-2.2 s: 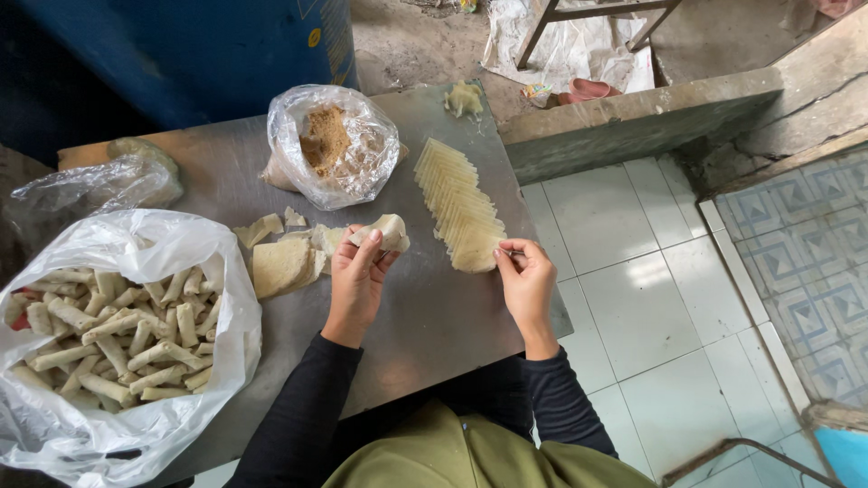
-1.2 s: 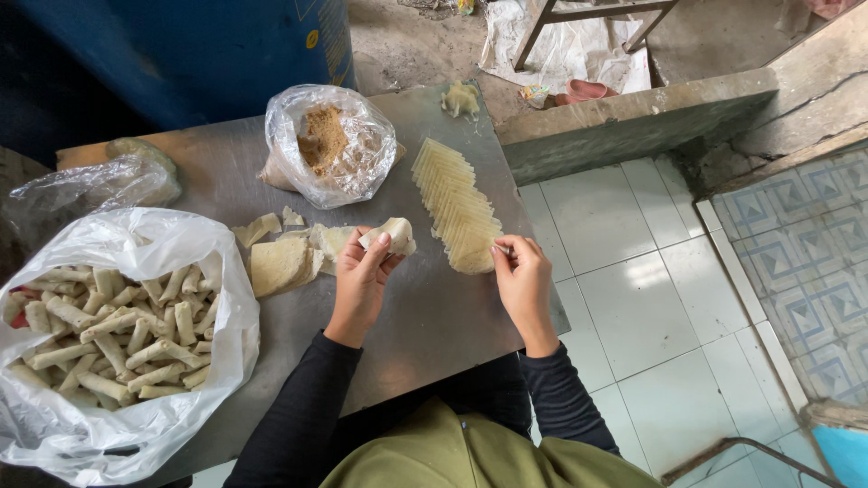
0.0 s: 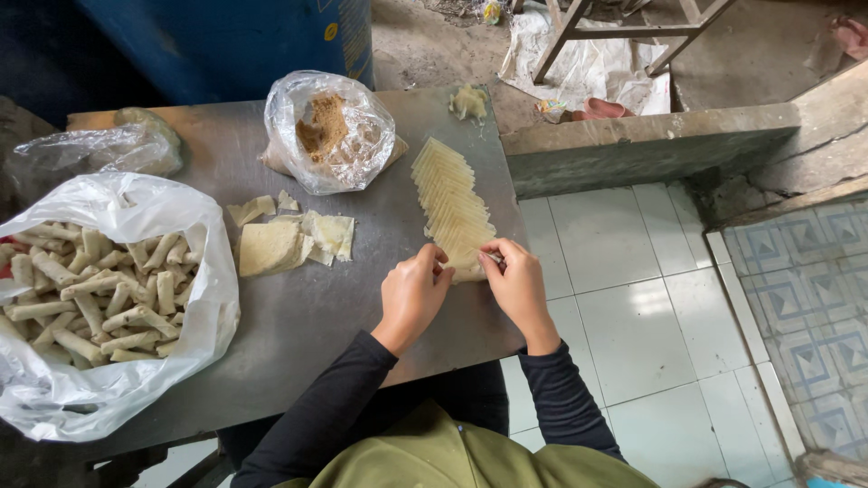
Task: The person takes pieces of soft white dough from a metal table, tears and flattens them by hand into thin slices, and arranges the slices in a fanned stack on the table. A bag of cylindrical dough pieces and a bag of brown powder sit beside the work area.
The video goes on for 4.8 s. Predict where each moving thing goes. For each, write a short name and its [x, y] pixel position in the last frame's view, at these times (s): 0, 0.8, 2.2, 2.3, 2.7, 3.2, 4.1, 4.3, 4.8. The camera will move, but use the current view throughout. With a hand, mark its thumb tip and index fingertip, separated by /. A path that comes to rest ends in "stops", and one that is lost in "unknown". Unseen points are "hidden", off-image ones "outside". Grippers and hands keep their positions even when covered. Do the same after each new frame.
thin square dough wrapper: [465, 266] [484, 252] stops
left hand: [449, 270]/[439, 262] [463, 256]/[441, 248] [492, 255]/[446, 195] [492, 255]/[445, 195] [494, 254]/[445, 195] [493, 253]/[443, 194] [488, 243]/[437, 186] [471, 223]/[438, 180] [478, 228]/[444, 183]
right hand: [482, 254]/[485, 249] [511, 213]/[511, 197] [517, 250]/[479, 239] [518, 250]/[475, 238] [522, 219]/[482, 208] [510, 217]/[471, 220] [477, 104]/[469, 95] [505, 152]/[467, 146] [505, 167]/[470, 153]

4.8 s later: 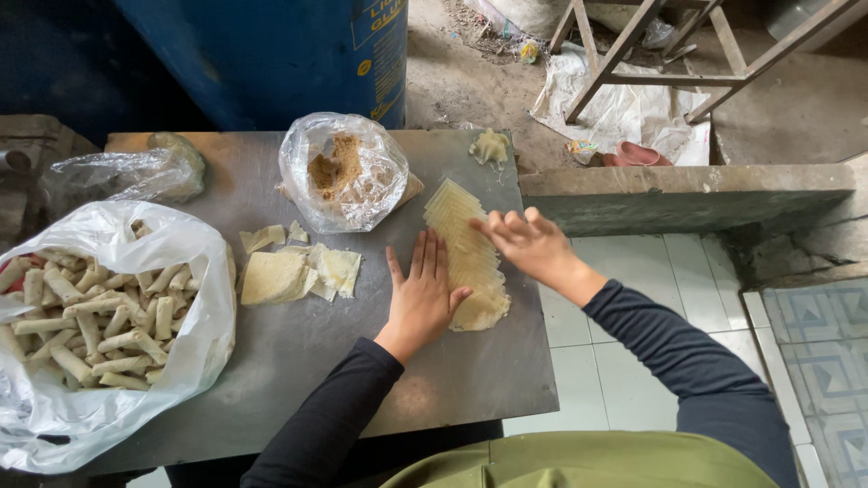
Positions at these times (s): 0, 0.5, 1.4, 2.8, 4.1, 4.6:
thin square dough wrapper: [480, 309] [480, 309] [480, 309] [480, 309] [480, 309] [479, 343]
left hand: [470, 289]/[438, 239] [470, 275]/[436, 227] [462, 268]/[429, 220] [465, 270]/[430, 221] [450, 352]/[447, 342] [457, 363]/[446, 361]
right hand: [502, 229]/[466, 213] [496, 230]/[452, 228] [509, 180]/[474, 170] [484, 199]/[438, 198] [515, 347]/[474, 334] [495, 375]/[500, 348]

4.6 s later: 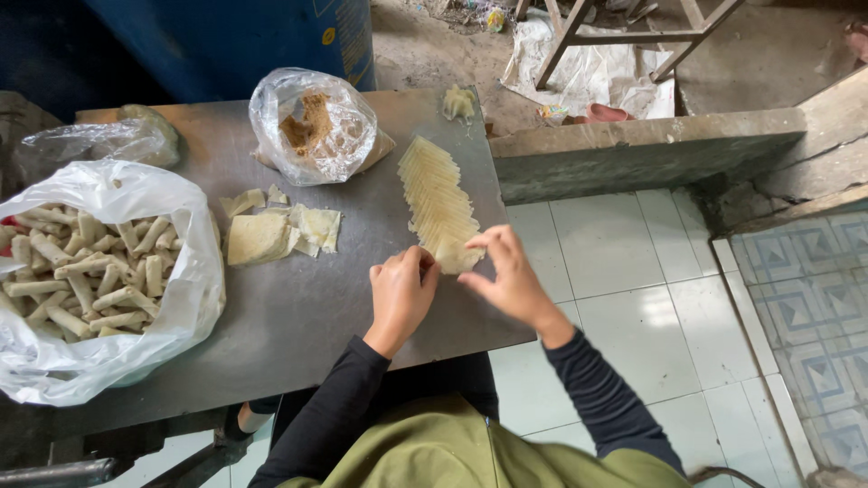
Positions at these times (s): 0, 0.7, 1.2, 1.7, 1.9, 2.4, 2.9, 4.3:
small bunch of torn dough sheets: [317, 228] [301, 222] [260, 232] [53, 309] stops
thin square dough wrapper: [457, 256] [325, 268] [300, 287] stops
small torn dough scrap: hidden hidden hidden [332, 220] [323, 252] [282, 267] [307, 262] [350, 284]
thick stack of dough sheets: [258, 239] [258, 239] [258, 239] [223, 230] [167, 244] [202, 237] [210, 239] [210, 239]
left hand: [438, 266]/[428, 265] [276, 220]/[270, 198] [285, 234]/[270, 216] [215, 242]/[207, 232] [265, 272]/[231, 232] [198, 262]/[178, 235] [278, 261]/[286, 262] [319, 294]/[319, 291]
right hand: [470, 270]/[472, 245] [328, 286]/[311, 260] [299, 246]/[304, 216] [324, 220]/[322, 213] [308, 240]/[301, 230] [260, 291]/[259, 276] [296, 255]/[290, 246] [361, 308]/[335, 283]

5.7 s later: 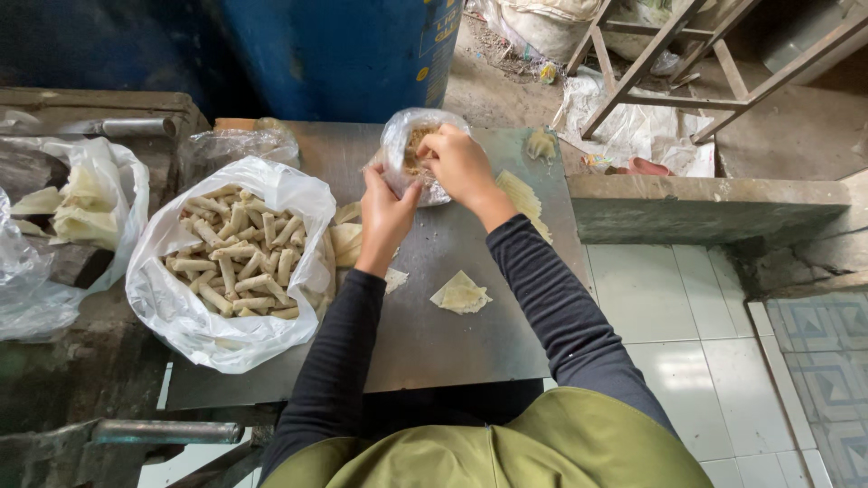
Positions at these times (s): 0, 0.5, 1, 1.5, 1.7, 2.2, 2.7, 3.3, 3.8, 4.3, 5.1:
small clear plastic spoon: hidden hidden hidden hidden hidden [440, 149] [446, 148] [488, 276] [483, 305] [493, 307] hidden
left hand: [417, 184]/[384, 165] [420, 202]/[400, 186] [429, 158]/[429, 154] [438, 172]/[436, 165] [441, 152]/[441, 144] [428, 203]/[404, 188] [455, 303]/[434, 293] [442, 304]/[436, 302] [451, 308]/[443, 294] [451, 302]/[449, 291] [453, 299]/[450, 278]
right hand: [423, 164]/[422, 153] [417, 164]/[418, 158] [435, 116]/[436, 112] [463, 123]/[457, 120] [468, 116]/[460, 114] [457, 129]/[448, 140] [476, 133]/[460, 140] [538, 267]/[521, 270] [511, 315]/[500, 310] [529, 326]/[517, 319] [497, 265]/[501, 248]

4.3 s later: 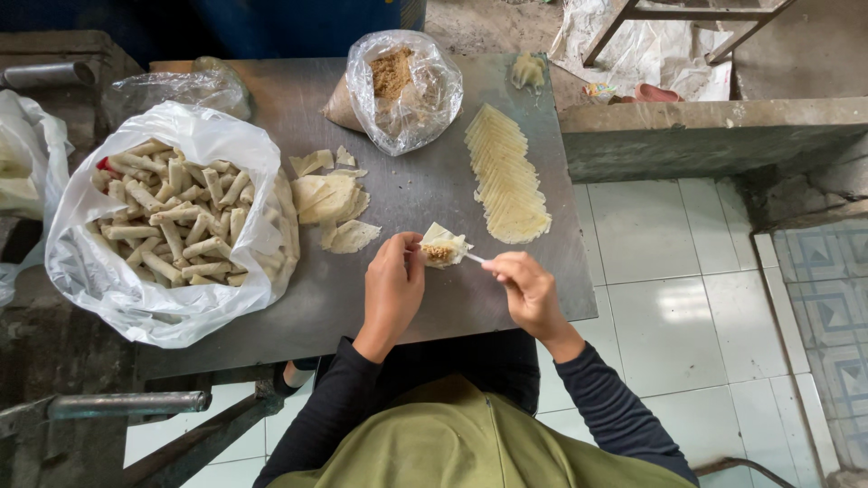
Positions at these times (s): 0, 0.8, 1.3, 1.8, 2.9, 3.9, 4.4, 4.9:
left hand: [419, 251]/[416, 239] [421, 248]/[416, 225] [430, 248]/[428, 233] [423, 265]/[426, 257] [421, 263]/[424, 256] stops
right hand: [503, 272]/[489, 265] [464, 208]/[468, 189] [462, 248]/[466, 243] [441, 255]/[443, 239] [446, 276]/[431, 249] [439, 238]/[441, 233] [438, 240]/[445, 237] [440, 247]/[442, 243]

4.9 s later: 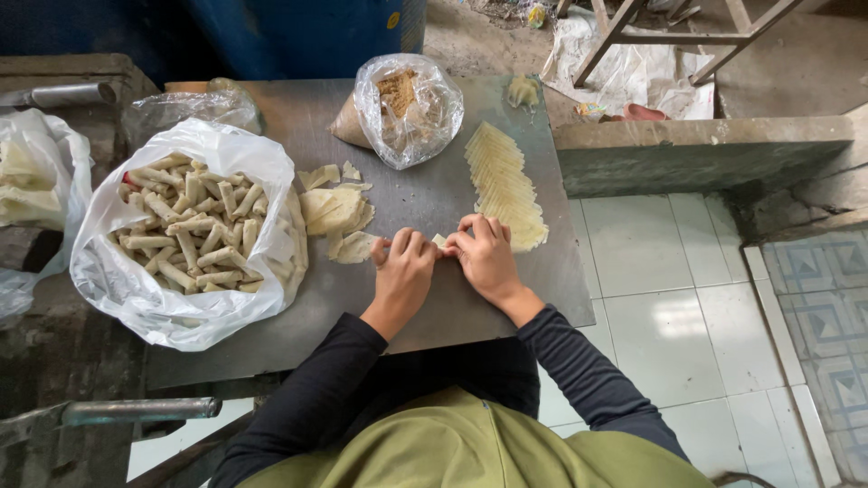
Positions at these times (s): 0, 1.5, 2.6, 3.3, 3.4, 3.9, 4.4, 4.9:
thin square dough wrapper: hidden [521, 231] [519, 220] [542, 217] [558, 208] [431, 231] stops
left hand: [428, 254]/[428, 255] [363, 215]/[349, 211] [488, 239]/[499, 231] [493, 240]/[504, 234] [492, 241]/[503, 234] [364, 233]/[364, 215] [412, 239]/[407, 234] [409, 232]/[406, 229]
right hand: [447, 252]/[449, 248] [501, 253]/[509, 243] [509, 241]/[514, 232] [559, 206]/[557, 207] [566, 195]/[564, 194] [453, 223]/[434, 217] [458, 225]/[458, 224] [454, 196]/[439, 190]

